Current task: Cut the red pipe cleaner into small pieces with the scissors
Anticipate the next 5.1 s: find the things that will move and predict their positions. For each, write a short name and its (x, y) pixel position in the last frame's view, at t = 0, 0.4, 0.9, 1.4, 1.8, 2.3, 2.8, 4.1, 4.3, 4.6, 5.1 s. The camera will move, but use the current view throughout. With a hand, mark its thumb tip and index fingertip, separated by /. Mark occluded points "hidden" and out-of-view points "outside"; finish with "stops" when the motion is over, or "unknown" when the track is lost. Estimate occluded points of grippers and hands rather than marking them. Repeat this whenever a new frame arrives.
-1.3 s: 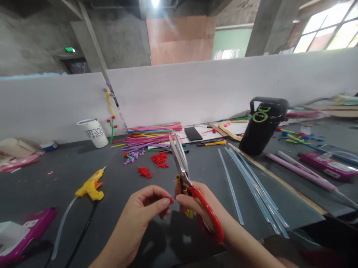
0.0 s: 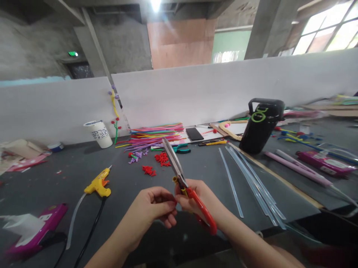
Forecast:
scissors with red and yellow handles: (183, 184) (180, 185) (179, 184) (184, 180) (183, 196) (179, 199) (179, 199) (177, 200) (177, 200) (176, 199) (183, 174)
small red pipe cleaner piece: (175, 201) (174, 201) (174, 199) (160, 186) (153, 183) (151, 183) (150, 182) (147, 180) (147, 180) (149, 184) (174, 199)
left hand: (178, 202)/(175, 203) (176, 205)/(177, 207) (173, 204)/(177, 203) (164, 190)/(163, 189) (157, 186)/(154, 186) (153, 186)/(151, 181) (151, 185)/(150, 181) (150, 184)/(149, 181) (150, 184)/(149, 180) (150, 183)/(148, 181) (175, 205)/(169, 190)
right hand: (180, 200)/(181, 201) (181, 203)/(180, 202) (181, 201)/(180, 201) (181, 198)/(180, 189) (185, 212)/(185, 206) (178, 218)/(189, 210) (178, 216)/(188, 210) (174, 220)/(185, 216) (174, 220)/(183, 214) (175, 217)/(186, 216) (177, 191)/(176, 195)

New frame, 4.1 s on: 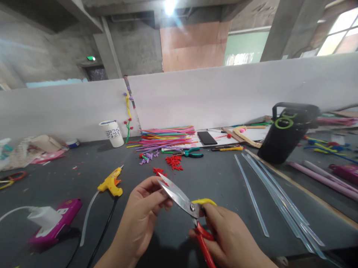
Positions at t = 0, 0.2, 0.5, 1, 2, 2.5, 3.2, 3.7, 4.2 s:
scissors with red and yellow handles: (194, 209) (193, 209) (192, 207) (202, 181) (200, 190) (196, 205) (194, 206) (194, 207) (195, 204)
small red pipe cleaner piece: (166, 185) (166, 185) (167, 189) (193, 209) (198, 218) (172, 191) (169, 185) (169, 185) (173, 190)
left hand: (169, 190)/(167, 186) (169, 189)/(167, 186) (168, 188)/(167, 186) (195, 216)/(187, 198) (203, 224)/(200, 226) (175, 195)/(174, 197) (172, 195)/(174, 193) (173, 193)/(174, 193) (174, 192)/(175, 193)
right hand: (192, 232)/(203, 227) (191, 231)/(200, 226) (193, 228)/(204, 227) (197, 199)/(194, 204) (196, 209)/(199, 213) (196, 222)/(202, 218) (197, 222)/(203, 221) (195, 223)/(201, 222) (195, 218)/(202, 223)

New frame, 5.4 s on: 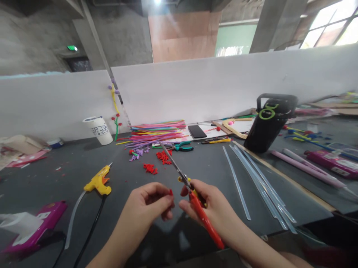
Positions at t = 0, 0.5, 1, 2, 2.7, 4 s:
scissors with red and yellow handles: (189, 185) (184, 199) (184, 200) (183, 200) (185, 192) (185, 183)
small red pipe cleaner piece: (171, 193) (158, 184) (156, 184) (156, 182) (162, 185) (179, 203)
left hand: (173, 198)/(173, 201) (160, 189)/(162, 192) (159, 188)/(160, 189) (159, 188)/(161, 190) (165, 189)/(165, 191) (180, 204)/(180, 206)
right hand: (181, 206)/(187, 203) (180, 221)/(190, 208) (180, 221)/(191, 209) (176, 219)/(189, 212) (182, 207)/(189, 212) (182, 199)/(184, 201)

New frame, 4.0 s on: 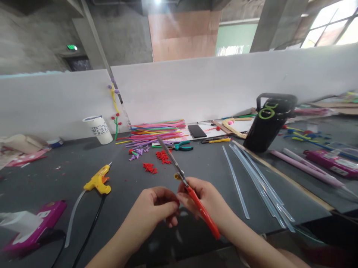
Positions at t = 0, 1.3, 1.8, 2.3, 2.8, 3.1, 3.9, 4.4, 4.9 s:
scissors with red and yellow handles: (185, 182) (181, 197) (180, 197) (180, 195) (185, 178) (184, 179) (181, 174) (191, 169) (187, 173)
small red pipe cleaner piece: (178, 202) (155, 180) (154, 181) (155, 182) (173, 194) (178, 201) (175, 194) (151, 167) (153, 170)
left hand: (179, 203)/(179, 205) (156, 187)/(157, 187) (156, 187)/(156, 187) (156, 184)/(156, 186) (176, 197)/(174, 201) (179, 202)/(181, 207) (175, 192)/(174, 197) (153, 167)/(152, 166) (151, 166)/(155, 170)
right hand: (181, 198)/(183, 199) (181, 211)/(187, 209) (179, 210)/(187, 211) (179, 208)/(189, 212) (175, 191)/(179, 197) (177, 194)/(180, 200) (176, 186)/(179, 191) (187, 179)/(192, 184) (187, 186)/(194, 177)

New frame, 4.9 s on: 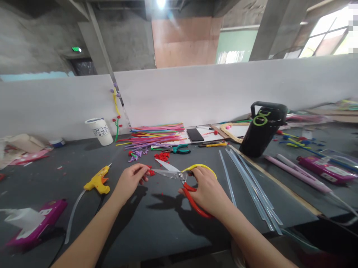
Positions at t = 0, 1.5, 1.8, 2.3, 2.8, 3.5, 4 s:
scissors with red and yellow handles: (182, 176) (191, 166) (191, 170) (186, 175) (181, 181) stops
small red pipe cleaner piece: hidden hidden (171, 167) (176, 193) (175, 197) (175, 197) (157, 180)
right hand: (182, 187)/(189, 179) (188, 175)/(193, 175) (185, 176)/(190, 181) (179, 190)/(179, 192) (178, 197)/(179, 198) (176, 196)/(179, 198) (183, 201)/(185, 194)

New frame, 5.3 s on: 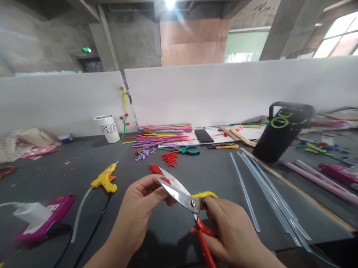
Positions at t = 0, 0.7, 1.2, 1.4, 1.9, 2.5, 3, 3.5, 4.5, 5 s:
scissors with red and yellow handles: (194, 205) (193, 205) (191, 205) (192, 200) (199, 180) (190, 183) (197, 195) (193, 201) (193, 203) (204, 187)
small red pipe cleaner piece: (167, 182) (165, 180) (165, 179) (167, 181) (190, 204) (190, 207) (172, 184) (168, 181) (168, 180) (182, 191)
left hand: (171, 186)/(172, 184) (170, 188)/(171, 188) (168, 185)/(170, 186) (170, 185)/(171, 187) (193, 211)/(192, 217) (191, 212)/(192, 214) (175, 188)/(175, 190) (171, 188)/(172, 187) (172, 188)/(174, 188) (184, 196)/(183, 200)
right hand: (193, 226)/(206, 221) (191, 227)/(204, 224) (189, 225)/(201, 223) (191, 217)/(203, 222) (193, 199)/(192, 203) (195, 209)/(197, 208) (190, 222)/(201, 209) (191, 223)/(202, 217) (189, 222)/(201, 219) (196, 202)/(201, 209)

